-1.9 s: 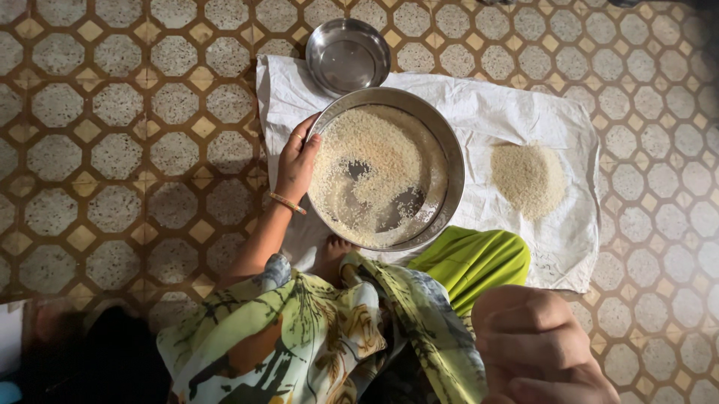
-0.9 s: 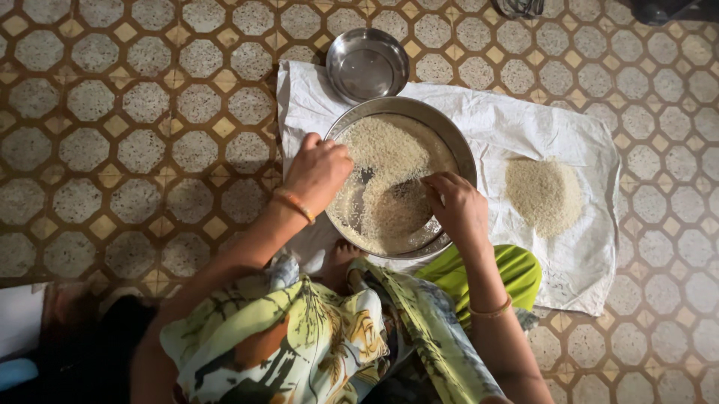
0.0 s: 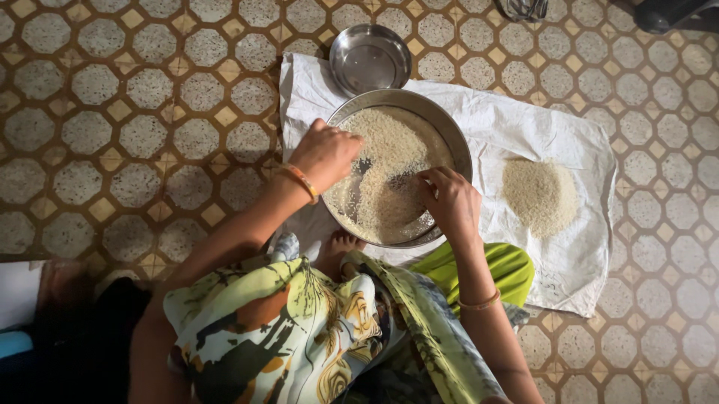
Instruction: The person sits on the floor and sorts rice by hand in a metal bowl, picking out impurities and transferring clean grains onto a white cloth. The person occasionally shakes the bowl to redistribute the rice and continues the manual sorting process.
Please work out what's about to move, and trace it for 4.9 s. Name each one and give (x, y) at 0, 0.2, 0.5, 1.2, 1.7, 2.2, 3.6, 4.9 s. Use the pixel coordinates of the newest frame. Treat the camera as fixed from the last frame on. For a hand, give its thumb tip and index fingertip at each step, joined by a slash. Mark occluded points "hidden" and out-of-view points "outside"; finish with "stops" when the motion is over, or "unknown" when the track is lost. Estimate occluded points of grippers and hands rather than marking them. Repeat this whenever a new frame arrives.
left hand: (341, 157)/(341, 157) (313, 140)/(319, 135) (306, 120)/(307, 112) (336, 131)/(340, 111) (337, 130)/(338, 109) (335, 127)/(336, 106) (334, 132)/(337, 115) (335, 132)/(340, 115)
right hand: (420, 180)/(422, 178) (422, 181)/(422, 177) (420, 182)/(421, 179) (385, 169)/(386, 137) (410, 161)/(404, 163) (349, 201)/(333, 188) (327, 188)/(335, 151) (410, 149)/(402, 142)

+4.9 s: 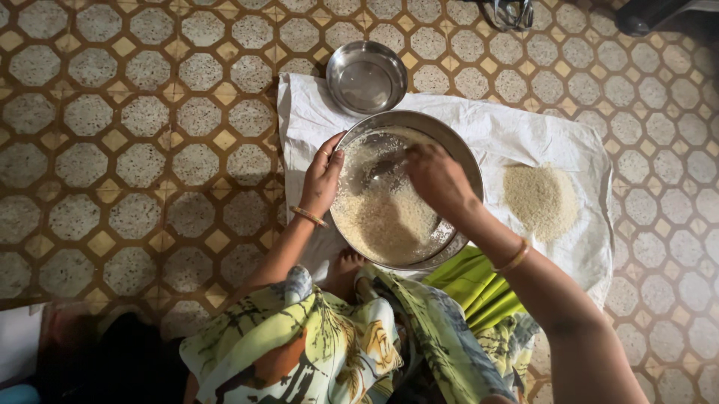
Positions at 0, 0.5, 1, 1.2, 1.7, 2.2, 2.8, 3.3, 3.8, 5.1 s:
right hand: (418, 162)/(408, 156) (442, 198)/(446, 179) (371, 189)/(351, 179) (397, 196)/(404, 195) (390, 180)/(378, 169) (352, 221)/(344, 213) (415, 201)/(408, 204) (399, 183)/(383, 175) (420, 248)/(416, 249) (383, 229)/(369, 226)

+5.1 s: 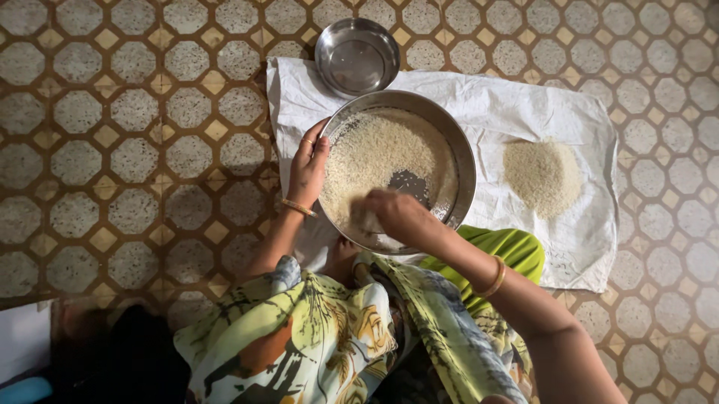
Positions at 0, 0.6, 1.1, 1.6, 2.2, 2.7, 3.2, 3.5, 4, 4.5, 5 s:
right hand: (369, 218)/(354, 216) (400, 154)/(388, 148) (389, 180)/(379, 181) (334, 220)/(320, 205) (389, 163)/(374, 152) (350, 169)/(339, 148) (403, 156)/(389, 135) (389, 194)/(374, 192) (405, 183)/(400, 182) (367, 151)/(369, 148) (389, 148)/(390, 145)

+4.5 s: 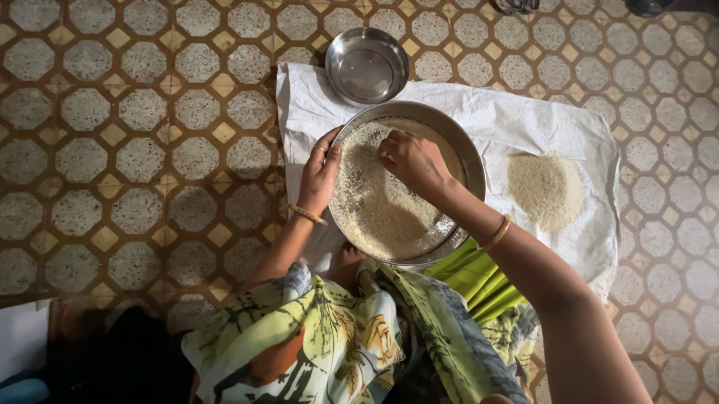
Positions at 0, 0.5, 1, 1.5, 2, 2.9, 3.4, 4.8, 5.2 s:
right hand: (380, 158)/(382, 156) (402, 156)/(403, 153) (399, 156)/(406, 152) (376, 149)/(376, 139) (385, 169)/(386, 154) (396, 174)/(389, 160) (383, 177)/(366, 173) (360, 164)/(362, 160) (385, 144)/(378, 135)

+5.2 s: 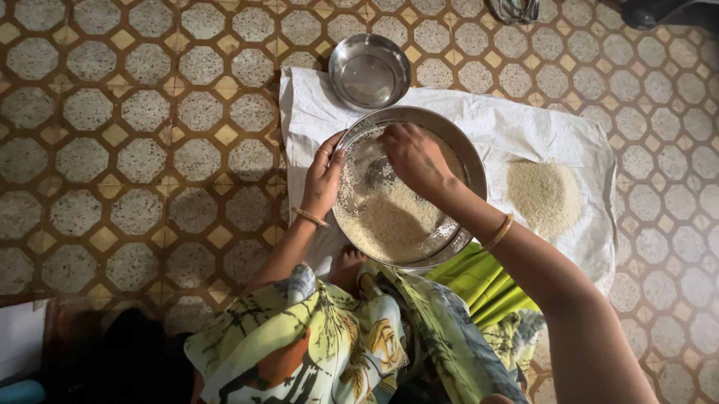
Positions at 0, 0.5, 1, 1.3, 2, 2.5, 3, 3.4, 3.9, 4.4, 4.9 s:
right hand: (388, 146)/(381, 137) (400, 172)/(405, 140) (373, 177)/(376, 141) (370, 184)/(367, 156) (477, 159)/(473, 133) (399, 168)/(396, 143) (378, 166)/(379, 149) (376, 148)/(366, 141) (370, 148)/(354, 144) (361, 154)/(347, 149) (351, 147)/(350, 144)

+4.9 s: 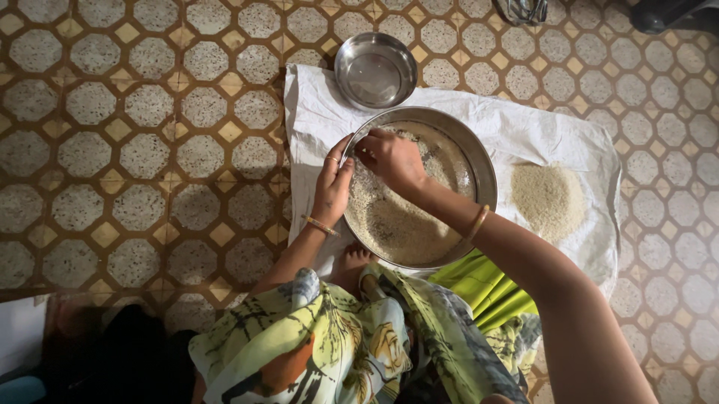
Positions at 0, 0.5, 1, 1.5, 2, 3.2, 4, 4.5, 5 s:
right hand: (359, 150)/(357, 147) (391, 147)/(393, 150) (417, 153)/(412, 147) (406, 183)/(404, 182) (412, 179)/(409, 177) (405, 146)/(407, 157) (434, 209)/(428, 208) (410, 163)/(399, 154) (433, 219)/(431, 222)

